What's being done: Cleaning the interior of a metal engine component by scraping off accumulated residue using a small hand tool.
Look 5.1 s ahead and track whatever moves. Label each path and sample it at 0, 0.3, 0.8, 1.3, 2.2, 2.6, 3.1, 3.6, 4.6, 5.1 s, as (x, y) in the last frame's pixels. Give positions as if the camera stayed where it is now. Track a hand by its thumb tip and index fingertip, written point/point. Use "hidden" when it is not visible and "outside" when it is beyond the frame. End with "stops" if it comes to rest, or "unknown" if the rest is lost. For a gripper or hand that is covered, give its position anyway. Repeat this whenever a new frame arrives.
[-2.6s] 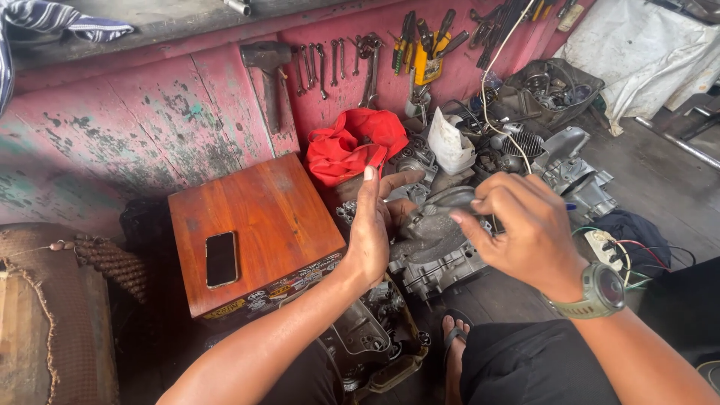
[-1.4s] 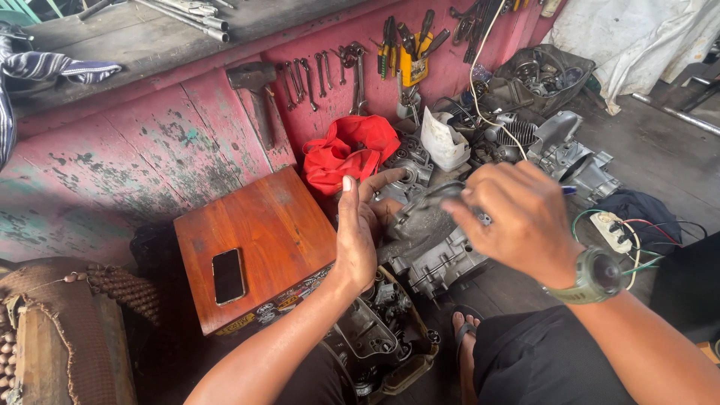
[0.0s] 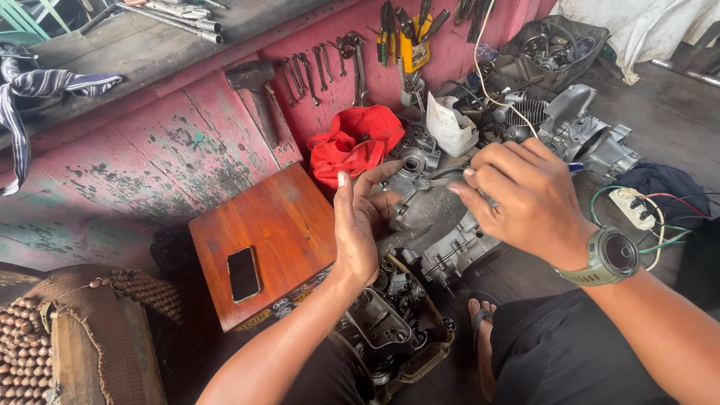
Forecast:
round gray metal engine cover: (432, 206) (433, 208) (429, 209) (430, 208) (433, 217) (435, 218) (434, 219) (430, 217) (425, 201) (413, 193)
small metal scraper tool: (458, 173) (460, 176) (438, 209) (450, 192) (457, 185) (446, 199) (454, 189) (447, 196) (441, 200) (432, 197)
left hand: (340, 175)/(400, 167) (344, 174)/(402, 168) (345, 171)/(404, 169) (344, 172)/(404, 169) (352, 172)/(412, 171) (356, 173)/(413, 173) (359, 179)/(412, 172) (362, 183)/(413, 172) (352, 187)/(390, 161) (346, 182)/(384, 156)
right hand: (450, 182)/(480, 188) (450, 186)/(480, 190) (475, 189)/(447, 203) (470, 176)/(462, 190) (499, 169)/(472, 183) (481, 184)/(454, 198) (488, 172)/(467, 190) (478, 182)/(463, 198) (451, 207)/(457, 217) (439, 206)/(446, 209)

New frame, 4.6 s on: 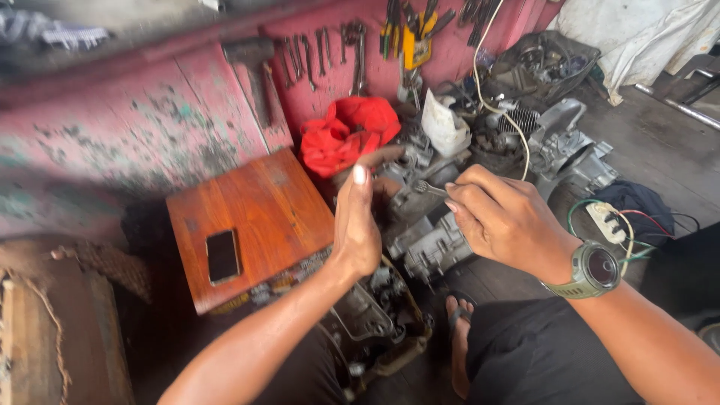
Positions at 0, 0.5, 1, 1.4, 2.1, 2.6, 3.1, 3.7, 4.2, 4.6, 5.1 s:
round gray metal engine cover: (428, 194) (416, 184) (417, 183) (416, 180) (422, 183) (419, 194) (441, 219) (456, 213) (483, 233) (476, 221) (450, 189)
small metal scraper tool: (444, 194) (434, 191) (431, 194) (433, 192) (437, 190) (434, 197) (458, 179) (477, 170) (491, 162) (497, 159) (502, 170)
left hand: (357, 172)/(395, 151) (350, 166)/(388, 144) (346, 167)/(384, 146) (347, 168)/(385, 146) (351, 167)/(388, 152) (360, 170)/(393, 154) (396, 189)/(430, 178) (440, 222)/(448, 184) (468, 284)/(469, 258) (473, 276)/(460, 252) (460, 236)/(446, 209)
right hand: (454, 201)/(457, 212) (441, 200)/(446, 204) (433, 204)/(440, 208) (437, 200)/(443, 208) (438, 199)/(445, 208) (439, 208)/(447, 209) (463, 188)/(465, 179) (478, 178)/(480, 169) (494, 172)/(497, 169) (498, 166)/(492, 162) (509, 171)/(509, 174)

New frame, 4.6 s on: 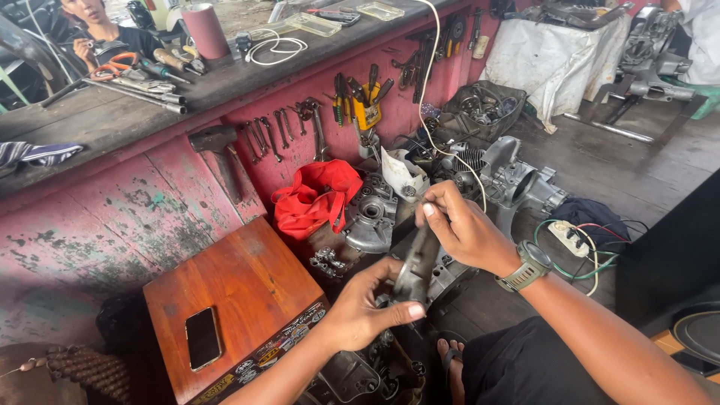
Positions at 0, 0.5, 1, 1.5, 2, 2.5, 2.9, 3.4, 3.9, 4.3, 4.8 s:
round gray metal engine cover: (419, 261) (391, 236) (391, 235) (392, 237) (393, 236) (388, 235) (387, 227) (390, 229) (389, 228) (390, 239) (390, 235)
small metal scraper tool: (426, 205) (433, 213) (418, 229) (414, 238) (418, 223) (414, 234) (424, 228) (416, 234) (407, 242) stops
left hand: (422, 311)/(410, 291) (405, 277)/(393, 254) (401, 271)/(394, 251) (404, 273)/(393, 252) (407, 273)/(396, 255) (407, 269)/(392, 250) (414, 277)/(396, 246) (414, 278)/(395, 246) (402, 268)/(389, 253) (406, 274)/(394, 250) (397, 267)/(391, 251)
right hand: (427, 211)/(425, 207) (438, 213)/(440, 216) (421, 224)/(433, 235) (421, 231)/(431, 247) (428, 222)/(437, 235) (427, 226)/(432, 240) (447, 222)/(446, 239) (442, 225)/(430, 243) (422, 231)/(424, 248) (416, 235)/(424, 247) (414, 235)/(425, 247)

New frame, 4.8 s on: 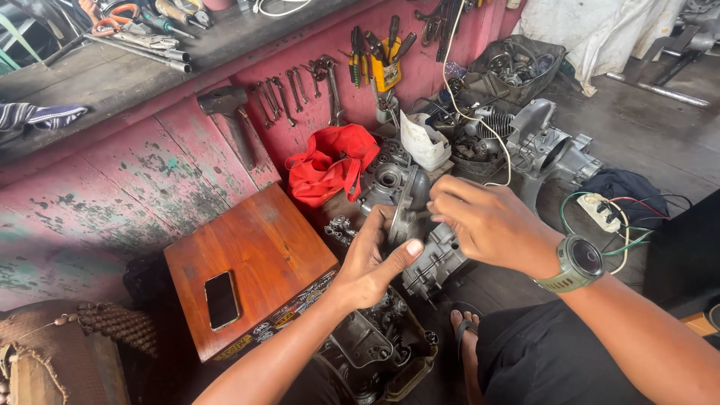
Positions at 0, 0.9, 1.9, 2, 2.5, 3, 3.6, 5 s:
round gray metal engine cover: (409, 209) (406, 207) (391, 209) (390, 210) (392, 216) stops
small metal scraper tool: (426, 214) (429, 206) (423, 205) (413, 212) (400, 218) (412, 211) (410, 209) (412, 214)
left hand: (416, 244)/(409, 226) (410, 245)/(405, 225) (344, 191)/(386, 179) (349, 193)/(390, 185) (369, 198)/(383, 204) (368, 192)/(384, 199) (362, 193)/(377, 199) (371, 192)/(384, 198)
right hand: (436, 210)/(448, 223) (446, 202)/(451, 216) (433, 210)/(431, 204) (421, 219)/(422, 213) (412, 215)/(421, 229) (439, 196)/(434, 217) (436, 195)/(430, 217) (416, 212)/(428, 221)

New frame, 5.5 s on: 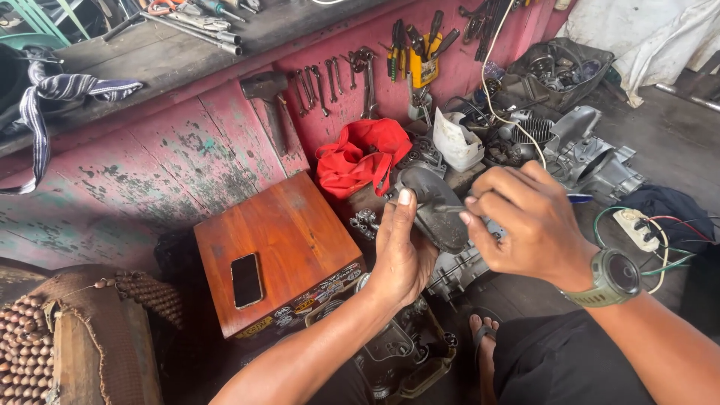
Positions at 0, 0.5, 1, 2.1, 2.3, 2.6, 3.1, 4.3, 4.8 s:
small metal scraper tool: (459, 208) (455, 214) (451, 220) (454, 222) (461, 217) (454, 221) (472, 256) (491, 240) (506, 190)
left hand: (408, 189)/(423, 192) (414, 192)/(442, 179) (418, 195)/(436, 185) (424, 203)/(432, 202) (424, 203)/(432, 201) (427, 207)/(428, 208) (422, 205)/(426, 202) (364, 180)/(414, 164) (358, 182)/(422, 165)
right hand: (467, 207)/(478, 218) (458, 214)/(476, 221) (455, 219)/(472, 226) (460, 224)/(474, 226) (467, 219)/(480, 224) (460, 223)/(475, 226) (474, 258)/(498, 257) (493, 237)/(508, 238) (515, 195)/(516, 188)

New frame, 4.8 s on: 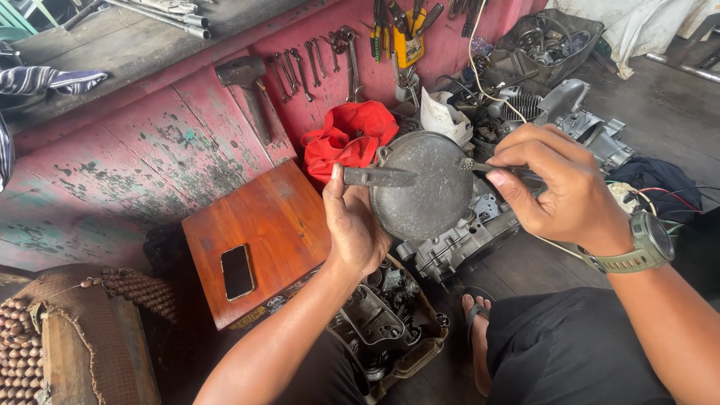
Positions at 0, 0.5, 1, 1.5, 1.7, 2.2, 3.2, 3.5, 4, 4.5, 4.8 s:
round gray metal engine cover: (420, 186) (421, 190) (427, 192) (431, 201) (428, 202) (442, 227) (502, 404) (506, 396) (464, 352) (417, 274) (415, 257)
small metal scraper tool: (486, 168) (490, 162) (489, 160) (492, 153) (495, 154) (499, 181) (574, 348) (619, 364) (554, 324) (474, 227) (462, 210)
left hand: (334, 165)/(402, 145) (327, 169)/(405, 150) (339, 177)/(392, 176) (354, 193)/(395, 202) (349, 192)/(401, 194) (380, 256)/(412, 235) outside/(470, 383) outside/(452, 364) outside/(421, 345) (409, 319)/(406, 296) (416, 306)/(418, 279)
right hand: (495, 172)/(496, 165) (499, 168)/(501, 158) (498, 167)/(498, 156) (503, 161)/(502, 152) (509, 159)/(499, 149) (493, 193)/(499, 195) (548, 357)/(519, 316) (570, 379)/(547, 328) (525, 336)/(494, 291) (450, 244)/(433, 219) (444, 229)/(434, 210)

